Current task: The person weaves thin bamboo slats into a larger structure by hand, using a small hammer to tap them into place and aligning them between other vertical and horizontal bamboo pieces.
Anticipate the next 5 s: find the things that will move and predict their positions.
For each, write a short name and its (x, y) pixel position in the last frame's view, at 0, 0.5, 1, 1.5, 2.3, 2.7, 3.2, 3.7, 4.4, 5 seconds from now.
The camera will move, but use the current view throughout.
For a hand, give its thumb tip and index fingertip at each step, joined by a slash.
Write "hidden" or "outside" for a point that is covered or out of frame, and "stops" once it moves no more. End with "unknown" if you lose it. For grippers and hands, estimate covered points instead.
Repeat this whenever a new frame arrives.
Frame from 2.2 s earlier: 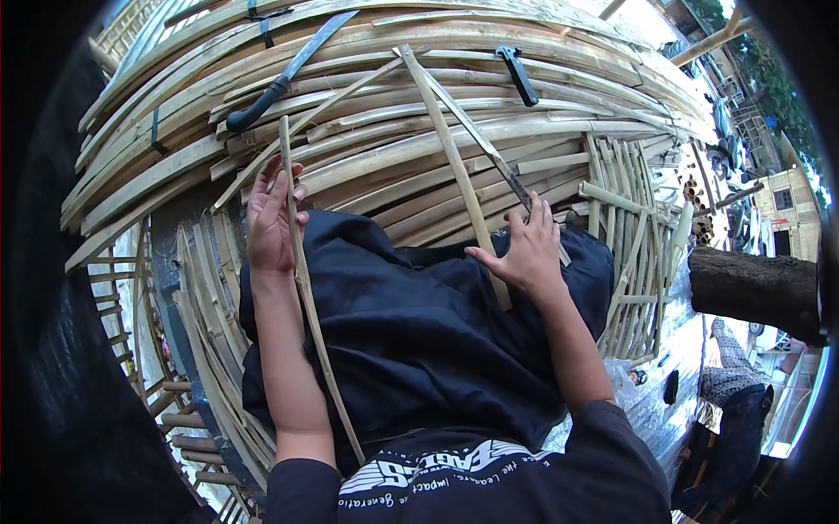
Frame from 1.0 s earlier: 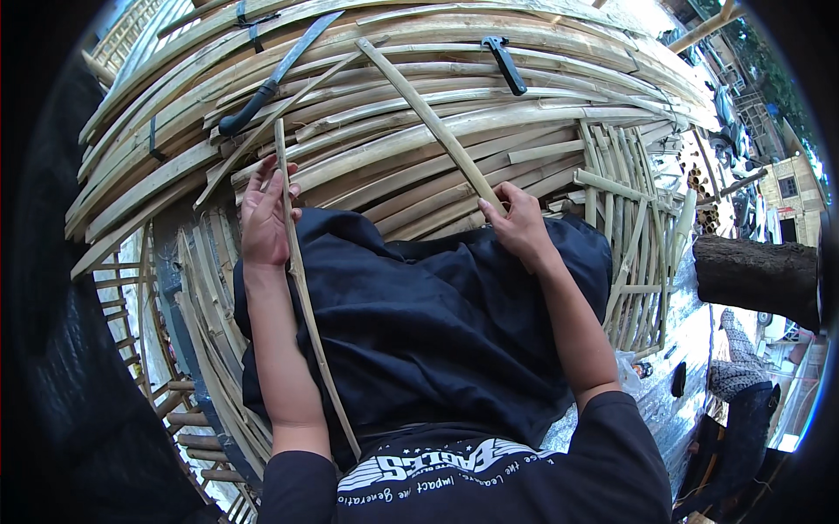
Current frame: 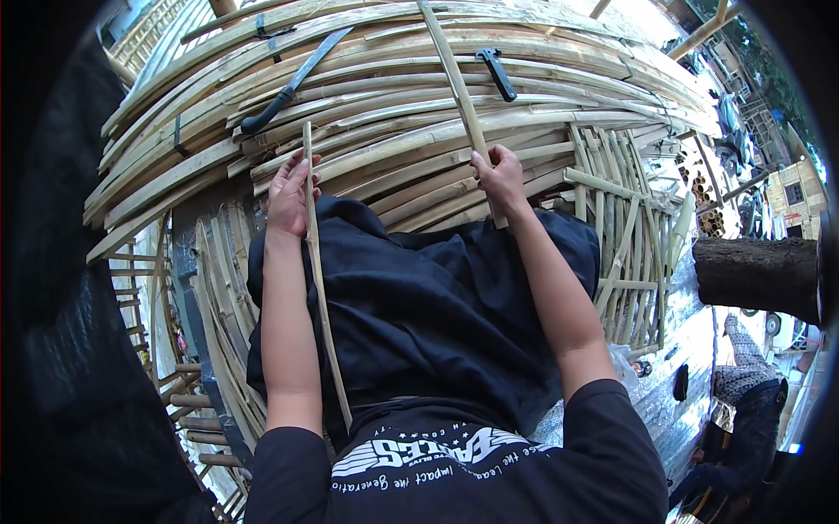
narrow bamboo slat with dark mottled patch: (319, 275) (335, 319) (366, 320) (356, 314) (337, 300) (328, 260) (343, 117) (365, 48) (416, 126) (390, 138)
pale doubled bamboo slat nailed at one end: (467, 107) (465, 112) (459, 114) (460, 148) (450, 140) (446, 146) (444, 145) stops
left hand: (303, 162)/(304, 151) (318, 189)/(302, 160) (376, 194)/(355, 163) (357, 187)/(341, 164) (327, 173)/(334, 165) (316, 141)/(335, 139) outside outside outside (381, 67)/(383, 73)
right hand: (471, 153)/(475, 162) (464, 141)/(474, 145) (469, 168)/(482, 164) (468, 207)/(493, 201) (457, 212)/(470, 206) (454, 224)/(467, 220) (452, 229)/(467, 226) (451, 227)/(464, 221) (444, 219)/(457, 209) (453, 225)/(457, 216)

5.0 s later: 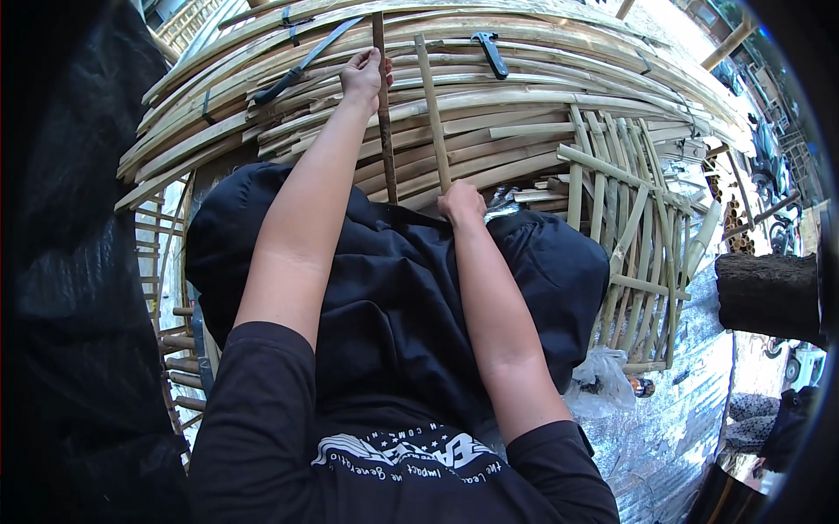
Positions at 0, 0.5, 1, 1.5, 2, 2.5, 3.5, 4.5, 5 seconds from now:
narrow bamboo slat with dark mottled patch: (384, 111) (400, 129) (409, 130) (408, 129) (404, 129) stops
left hand: (376, 47)/(380, 53) (398, 85)/(402, 88) (406, 90)/(412, 95) (404, 91)/(410, 94) (401, 92)/(405, 93) (401, 92)/(405, 93) (397, 90)/(405, 96) (391, 91)/(401, 94) (396, 86)/(386, 78)
right hand: (445, 202)/(452, 195) (449, 208)/(454, 201) (458, 209)/(464, 207) (454, 208)/(465, 207) (453, 209)/(460, 207) (453, 208)/(460, 206) (437, 254)/(463, 243) (427, 250)/(448, 234) (432, 227)/(453, 218)

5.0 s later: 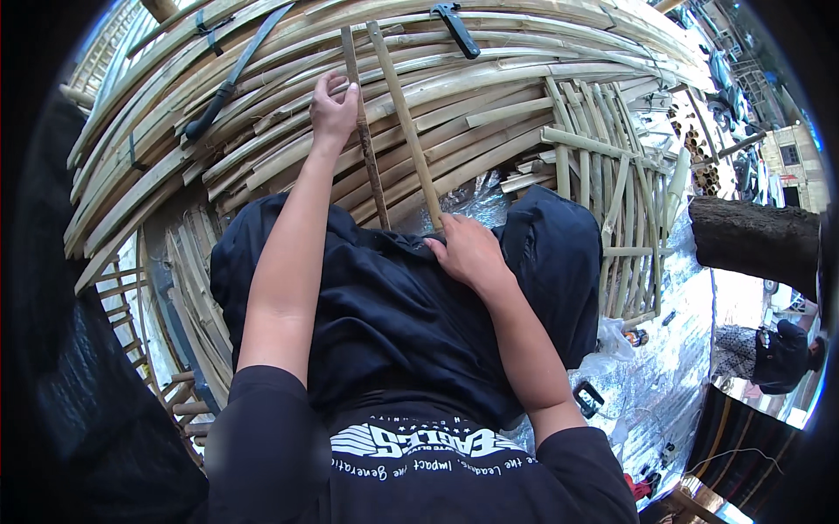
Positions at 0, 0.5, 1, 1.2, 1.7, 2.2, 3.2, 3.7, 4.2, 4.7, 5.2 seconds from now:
narrow bamboo slat with dark mottled patch: (363, 128) (375, 129) (375, 129) (375, 129) (375, 129) (375, 129) (376, 138) stops
dark navy satin cloth: (406, 314) (415, 347) (403, 387) (413, 372) (416, 354) (382, 341) stops
left hand: (352, 83)/(337, 73) (393, 232)/(374, 220) (362, 285)/(350, 258) (363, 270)/(352, 252) (369, 269)/(363, 266) (369, 174)/(373, 169) (382, 184)/(379, 184) stops
right hand: (428, 241)/(446, 225) (581, 241)/(586, 222) (686, 371)/(688, 348) (677, 361)/(669, 343) (642, 341)/(616, 328) (466, 192)/(472, 180) (431, 202)/(447, 196) (443, 116)/(424, 98) (443, 107)/(426, 98) (433, 107)/(422, 94) (420, 125)/(440, 114)

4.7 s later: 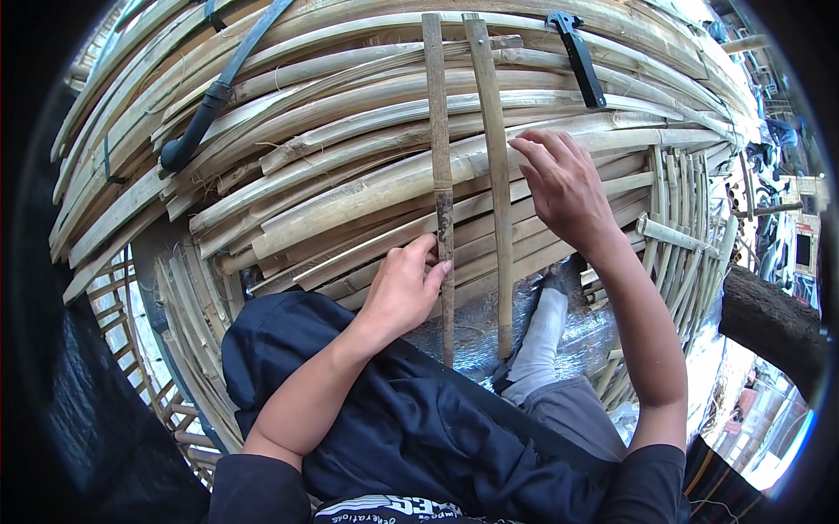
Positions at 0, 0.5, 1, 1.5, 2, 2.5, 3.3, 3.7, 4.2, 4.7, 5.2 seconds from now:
narrow bamboo slat with dark mottled patch: (442, 186) (439, 188) (434, 196) (437, 199) (419, 197) (411, 193) (456, 199) (460, 182) (463, 183) (457, 185) (453, 185)
pale doubled bamboo slat nailed at one end: (499, 181) (499, 181) (499, 181) (499, 181) (503, 209) (495, 221) (500, 198) (499, 191) stops
left hand: (445, 262)/(434, 256) (441, 264)/(436, 252) (443, 257)/(436, 252) (445, 255)/(444, 250) (429, 247)/(432, 246) (421, 214)/(430, 230) (460, 243)/(451, 243) (464, 248)/(451, 249) (464, 247)/(448, 246) (463, 249)/(445, 253) (461, 248)/(444, 255)
right hand: (530, 166)/(519, 143) (511, 193)/(534, 175) (582, 347)/(599, 341) (518, 390)/(540, 382) (497, 326)/(514, 311) (493, 328)/(502, 316) stops

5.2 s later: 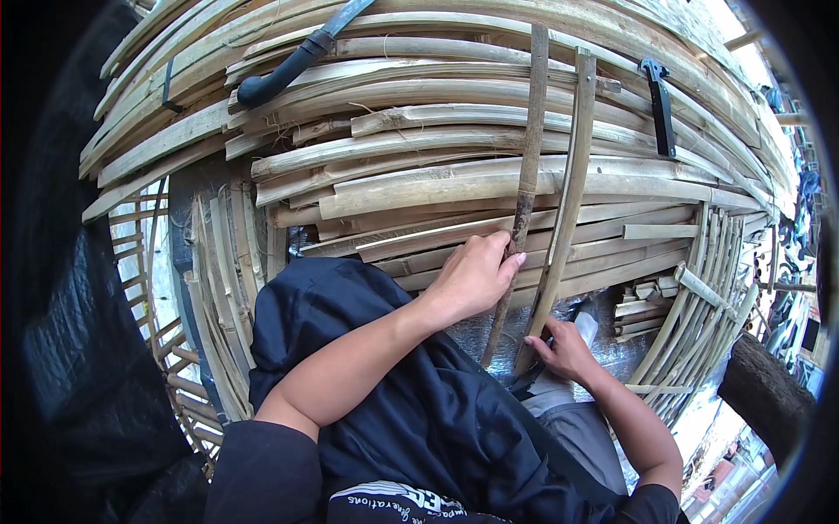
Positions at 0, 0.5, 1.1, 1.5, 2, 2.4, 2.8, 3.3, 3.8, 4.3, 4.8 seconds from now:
left hand: (521, 255)/(501, 258) (522, 254)/(502, 260) (519, 259)/(507, 262) (519, 264)/(509, 265) (517, 256)/(507, 263) (521, 258)/(512, 263) (521, 263)/(512, 269) (518, 273)/(510, 277) stops

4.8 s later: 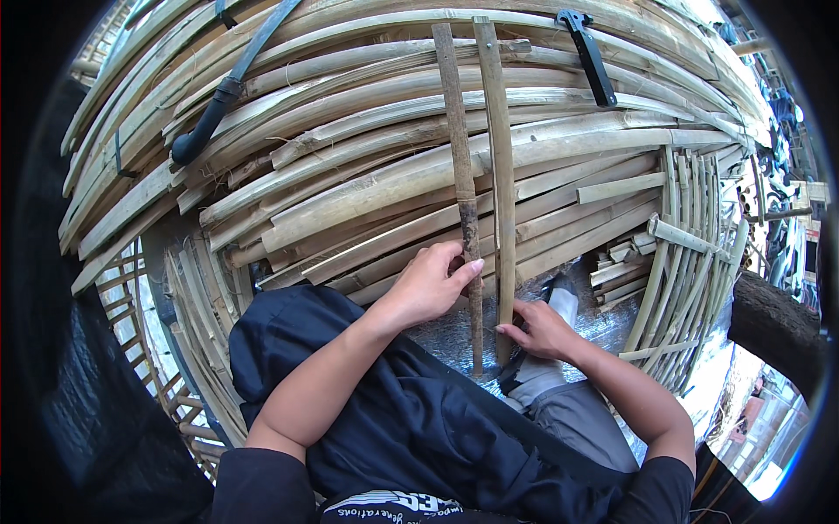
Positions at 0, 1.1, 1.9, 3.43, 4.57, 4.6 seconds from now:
narrow bamboo slat with dark mottled patch: (465, 195) (445, 203) (429, 224) stops
pale doubled bamboo slat nailed at one end: (505, 185) (485, 224) stops
left hand: (478, 263)/(473, 269) (469, 254)/(464, 263) (439, 236)/(439, 237) (440, 232)/(439, 236) (447, 238)/(445, 241) (446, 239)/(443, 242)
right hand: (499, 328)/(503, 314) (541, 336)/(550, 310) (612, 429)/(622, 422) (662, 427)/(666, 418) (654, 418)/(654, 402) (653, 417)/(653, 401)

